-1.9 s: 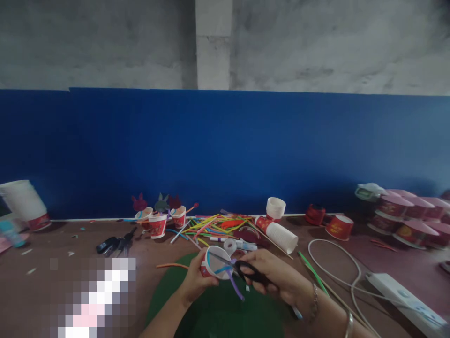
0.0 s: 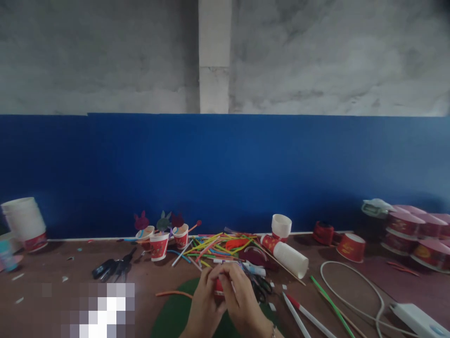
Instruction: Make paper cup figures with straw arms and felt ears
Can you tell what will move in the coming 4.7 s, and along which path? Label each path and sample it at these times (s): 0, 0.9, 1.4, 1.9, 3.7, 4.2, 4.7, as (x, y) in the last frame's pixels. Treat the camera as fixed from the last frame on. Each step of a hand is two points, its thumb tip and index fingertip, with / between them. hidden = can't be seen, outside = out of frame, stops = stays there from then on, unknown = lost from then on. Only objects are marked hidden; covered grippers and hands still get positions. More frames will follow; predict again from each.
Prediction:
red and white paper cup with blue straw: (221, 284) (221, 280) (222, 283) (225, 288) (229, 289) (217, 279) (231, 294)
purple straw: hidden (232, 262) (227, 282) (230, 289) (231, 287) (237, 263) (237, 288)
left hand: (223, 293)/(222, 269) (230, 294)/(219, 267) (230, 295)/(220, 272) (232, 306)/(226, 277) (238, 323)/(231, 285) (229, 287)/(228, 290) (235, 321)/(232, 293)
right hand: (224, 277)/(216, 275) (230, 255)/(228, 255) (226, 273)/(228, 293) (236, 288)/(233, 294) (229, 267)/(232, 278) (242, 253)/(239, 260) (238, 274)/(229, 260)

